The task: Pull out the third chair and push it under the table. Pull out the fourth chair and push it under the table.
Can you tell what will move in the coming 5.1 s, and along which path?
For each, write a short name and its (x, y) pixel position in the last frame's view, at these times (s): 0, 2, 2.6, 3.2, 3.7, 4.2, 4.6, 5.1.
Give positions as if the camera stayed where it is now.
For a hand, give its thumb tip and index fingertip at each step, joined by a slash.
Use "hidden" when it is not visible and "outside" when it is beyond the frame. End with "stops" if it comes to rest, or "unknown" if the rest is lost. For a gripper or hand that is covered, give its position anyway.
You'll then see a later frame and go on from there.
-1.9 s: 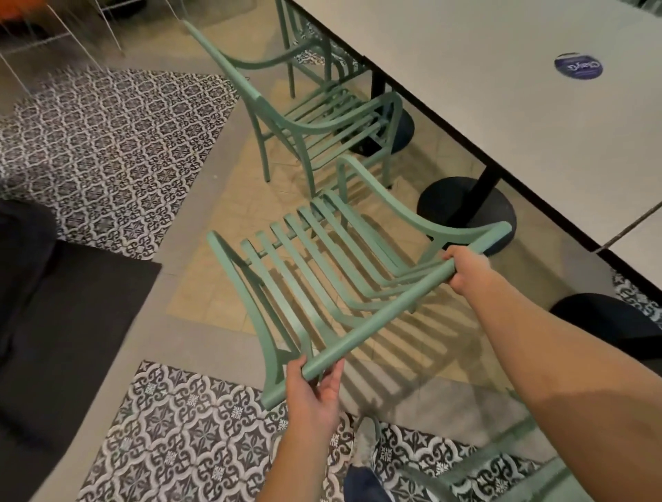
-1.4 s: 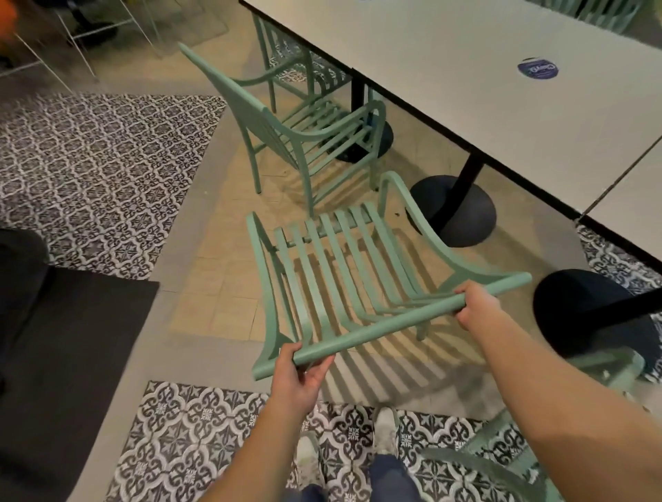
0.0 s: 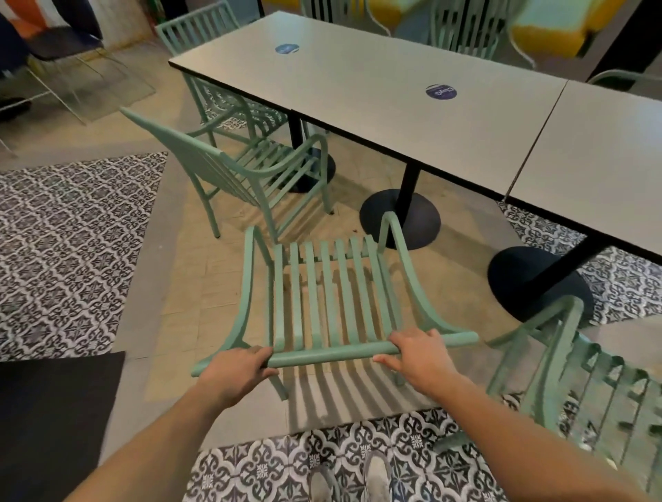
green slatted armchair: (331, 305) (287, 254) (321, 191) (331, 165) (342, 160) stops
left hand: (279, 367)/(267, 361) (223, 259)/(228, 266) (253, 203)/(257, 213) (274, 167)/(276, 181) (285, 168)/(285, 178) (289, 170)/(288, 181) (289, 171)/(289, 181) (299, 172)/(301, 191)
right hand: (373, 353)/(389, 351) (369, 336)/(376, 346) (389, 276)/(392, 284) (394, 245)/(397, 256) (408, 236)/(410, 250) (413, 231)/(414, 245) (414, 231)/(418, 247) (421, 226)/(416, 244)

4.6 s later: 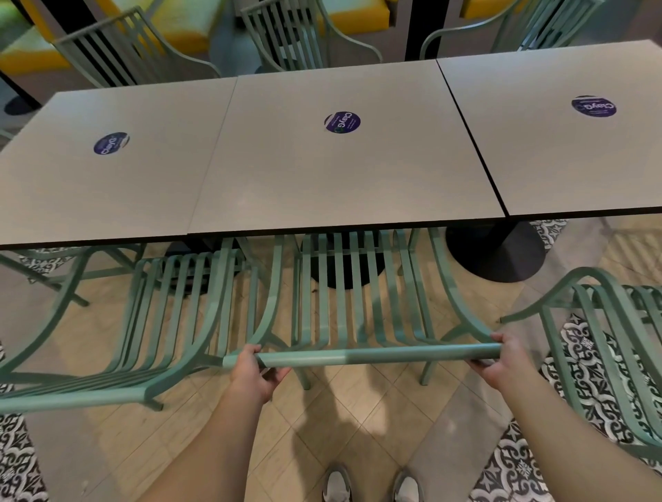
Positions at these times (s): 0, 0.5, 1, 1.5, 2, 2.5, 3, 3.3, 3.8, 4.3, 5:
green slatted armchair: (618, 352) (618, 352) (618, 352) (618, 352) (618, 352) outside outside outside outside outside outside
left hand: (265, 343)/(269, 351) (287, 342)/(298, 358) (445, 385)/(439, 395) outside outside outside outside outside outside outside outside
right hand: (487, 334)/(491, 342) (500, 330)/(490, 342) outside outside outside outside outside outside outside outside outside

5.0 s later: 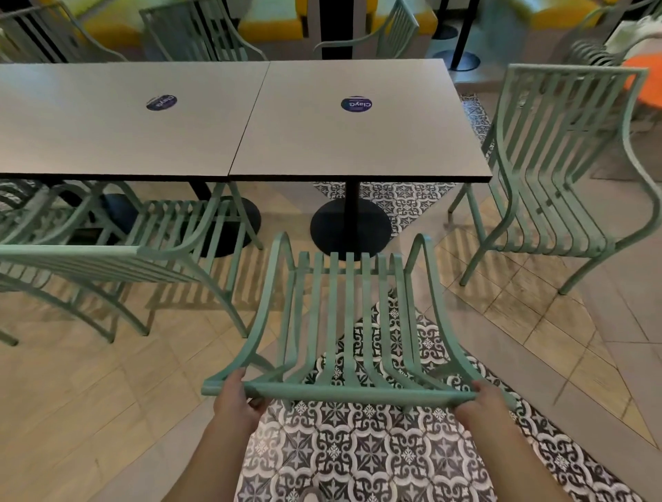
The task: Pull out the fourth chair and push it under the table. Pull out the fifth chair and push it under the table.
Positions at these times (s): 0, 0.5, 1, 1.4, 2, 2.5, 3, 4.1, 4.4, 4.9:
green slatted armchair: (352, 333) (349, 313) (351, 291) (354, 274) (359, 260) (359, 259) (360, 259) (339, 254) stops
left hand: (249, 365)/(249, 381) (260, 334)/(258, 350) (264, 297)/(267, 315) (276, 264)/(280, 286) (290, 241)/(292, 258) (298, 237)/(296, 255) (298, 239)/(295, 255) (438, 258)/(431, 270) (525, 248)/(513, 247) (654, 218)/(637, 213)
right hand: (468, 377)/(465, 387) (465, 345)/(464, 355) (459, 306)/(459, 322) (459, 277)/(457, 294) (459, 256)/(456, 267) (465, 245)/(463, 262) (463, 242)/(462, 259) (502, 246)/(518, 252) (581, 257)/(592, 250) outside

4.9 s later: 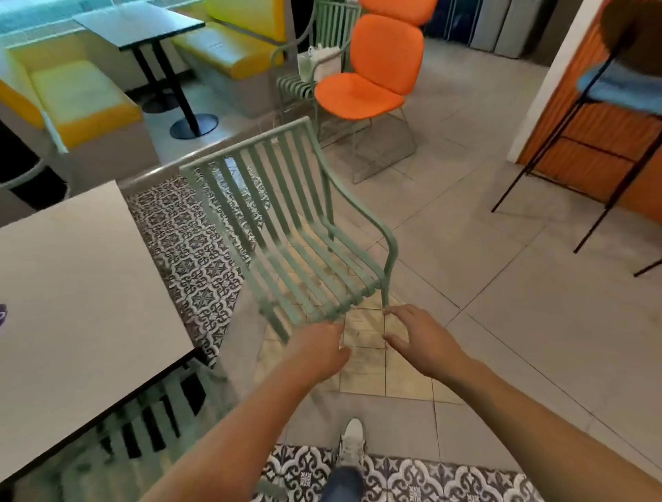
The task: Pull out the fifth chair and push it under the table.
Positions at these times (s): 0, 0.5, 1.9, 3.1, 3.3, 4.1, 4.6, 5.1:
green slatted armchair: (295, 243) (295, 243) (295, 243) (299, 232) (303, 233) (288, 228) (286, 223) (286, 207)
left hand: (349, 344)/(339, 333) (408, 171)/(403, 164) (304, 78)/(295, 81) (255, 130)/(264, 141) (256, 133)/(269, 143) (264, 126)/(279, 139) (287, 125)/(295, 138) (300, 108)/(310, 124)
right hand: (382, 329)/(385, 303) (447, 174)/(448, 160) (323, 60)/(312, 58) (237, 134)/(239, 143) (239, 143)/(242, 156) (243, 127)/(236, 143) (265, 115)/(256, 129) (281, 90)/(275, 112)

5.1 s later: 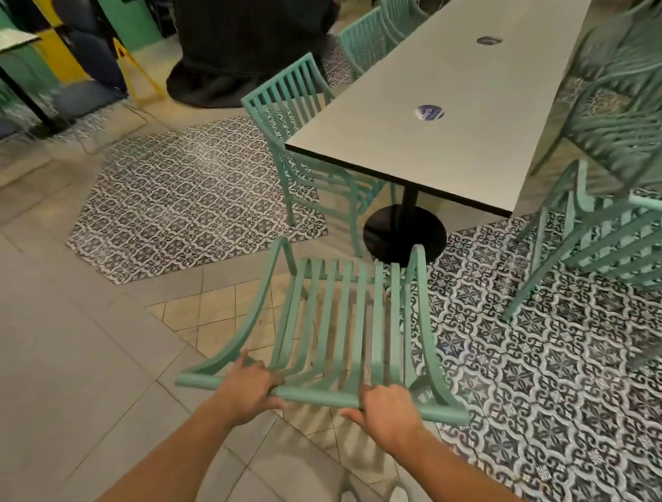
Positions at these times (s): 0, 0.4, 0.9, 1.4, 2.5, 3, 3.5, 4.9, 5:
green slatted armchair: (336, 336) (333, 332) (302, 325) (302, 327) (359, 267) (364, 250) (366, 245) stops
left hand: (294, 406)/(277, 395) (278, 392)/(270, 381) (246, 369)/(247, 359) (197, 316)/(204, 324) (273, 253)/(274, 260) (284, 239)/(286, 245) (286, 234)/(288, 240) stops
right hand: (340, 417)/(364, 403) (316, 406)/(350, 402) (285, 383)/(318, 392) (396, 415)/(390, 414) (443, 336)/(441, 338) (450, 307)/(447, 313) (451, 301)/(447, 302) (451, 303)/(445, 303) (452, 305)/(448, 309)

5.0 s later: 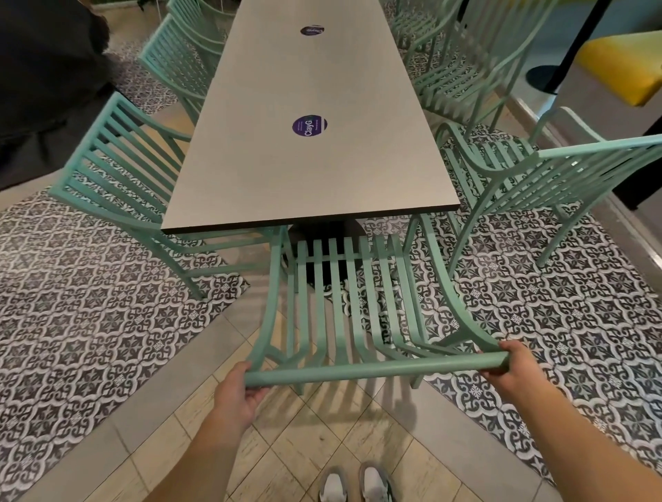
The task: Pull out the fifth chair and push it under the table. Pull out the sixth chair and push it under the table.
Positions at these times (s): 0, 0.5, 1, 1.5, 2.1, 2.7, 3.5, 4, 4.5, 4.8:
green slatted armchair: (357, 313) (355, 313) (349, 311) (471, 241) stops
green slatted armchair: (536, 177) (536, 177) (536, 177) (536, 177) (536, 177) (536, 177) (538, 172) (546, 171) (549, 167) (544, 161)
left hand: (253, 363)/(254, 367) (257, 364)/(257, 369) (269, 337)/(258, 328) (486, 283)/(479, 263) outside/(654, 176) (621, 147)/(600, 140) (611, 149)/(591, 157) outside/(628, 157) outside/(653, 148) outside/(653, 125)
right hand: (496, 344)/(489, 347) (498, 342)/(491, 343) (507, 342)/(495, 347) (625, 315)/(647, 299) outside outside outside outside outside outside/(650, 94)

